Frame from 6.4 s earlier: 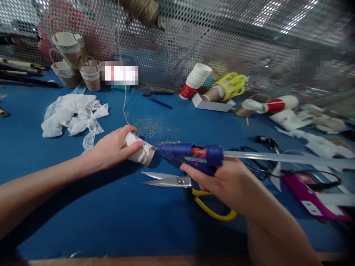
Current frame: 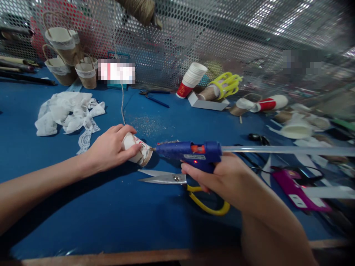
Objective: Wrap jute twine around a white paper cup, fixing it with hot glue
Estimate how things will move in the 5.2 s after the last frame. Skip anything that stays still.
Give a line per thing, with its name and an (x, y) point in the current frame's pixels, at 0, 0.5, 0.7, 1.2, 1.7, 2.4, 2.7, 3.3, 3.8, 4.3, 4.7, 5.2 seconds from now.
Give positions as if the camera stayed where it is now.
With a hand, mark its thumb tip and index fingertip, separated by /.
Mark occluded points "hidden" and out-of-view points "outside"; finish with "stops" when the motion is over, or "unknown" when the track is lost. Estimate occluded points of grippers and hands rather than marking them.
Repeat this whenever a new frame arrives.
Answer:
blue hot glue gun: (192, 153) (189, 162) (188, 164) (192, 157) (188, 147) (190, 148) (191, 150) (189, 160) (190, 159) (188, 151) (186, 145) (179, 121)
right hand: (185, 165)/(207, 188) (187, 173)/(195, 194) (189, 171)/(183, 182) (187, 167)/(203, 187) (177, 161)/(196, 174) (180, 162)/(202, 179) (180, 163)/(202, 180) (182, 173)/(204, 195) (186, 170)/(190, 185) unknown

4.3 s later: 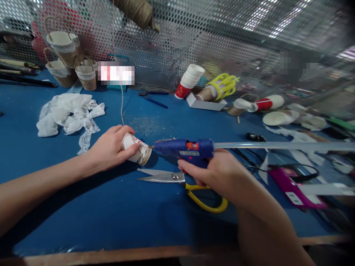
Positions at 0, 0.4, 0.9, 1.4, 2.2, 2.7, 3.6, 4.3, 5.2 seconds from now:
white printed paper cup: (136, 150) (136, 150) (138, 151) (137, 151) (142, 158) (140, 158) (140, 157) (139, 157) (132, 145)
blue hot glue gun: (185, 150) (184, 144) (177, 121) (160, 123) (167, 124) stops
jute twine strand: (122, 112) (122, 112) (122, 112) (122, 112) (135, 116) (144, 116) (143, 119) (137, 117) (125, 111)
left hand: (139, 143)/(135, 135) (140, 143)/(134, 135) (140, 144)/(138, 134) (140, 145)/(142, 129) (148, 161)/(147, 122) (148, 151)/(145, 125) (146, 154)/(147, 125) (145, 154)/(145, 126) (138, 134)/(136, 121)

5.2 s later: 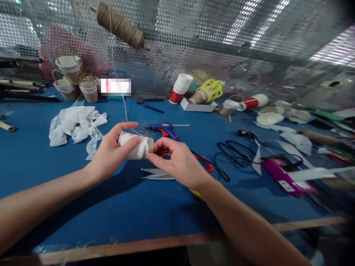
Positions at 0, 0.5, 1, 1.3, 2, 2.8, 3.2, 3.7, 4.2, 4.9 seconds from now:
white printed paper cup: (136, 146) (139, 143) (136, 145) (141, 147) (143, 153) (141, 157) (137, 152) stops
blue hot glue gun: (164, 128) (164, 128) (164, 128) (164, 128) (164, 128) (184, 117) (184, 146) (181, 153) (181, 155) (181, 158)
jute twine strand: (127, 118) (127, 116) (126, 114) (128, 120) (119, 124) stops
left hand: (140, 137)/(137, 126) (143, 144)/(141, 126) (142, 139)/(147, 130) (144, 148)/(150, 135) (143, 147)/(146, 144) (138, 156)/(142, 149) (136, 152)/(138, 145) stops
right hand: (147, 156)/(154, 156) (154, 144)/(156, 148) (151, 152)/(153, 151) (156, 135)/(148, 138) (157, 143)/(148, 140) (178, 135)/(177, 130) (172, 157)/(178, 163) (177, 162)/(175, 164) unknown

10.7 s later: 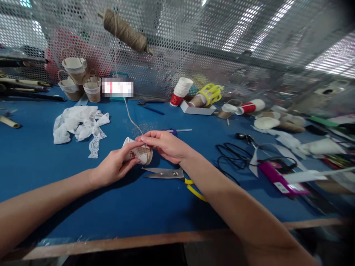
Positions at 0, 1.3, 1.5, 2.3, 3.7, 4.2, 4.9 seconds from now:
white printed paper cup: (139, 152) (144, 164) (144, 163) (145, 159) (143, 164) stops
jute twine strand: (131, 120) (148, 122) (147, 123) (153, 122) (150, 126) stops
left hand: (136, 160)/(142, 144) (139, 169)/(148, 151) (138, 171)/(148, 153) (142, 170)/(145, 142) (149, 161)/(147, 156) (152, 171)/(144, 157) (150, 168)/(145, 162)
right hand: (140, 139)/(138, 140) (153, 148)/(155, 149) (152, 150)/(154, 152) (156, 145)/(161, 152) (153, 151)/(162, 157) (151, 152)/(159, 157) (150, 152)/(157, 157)

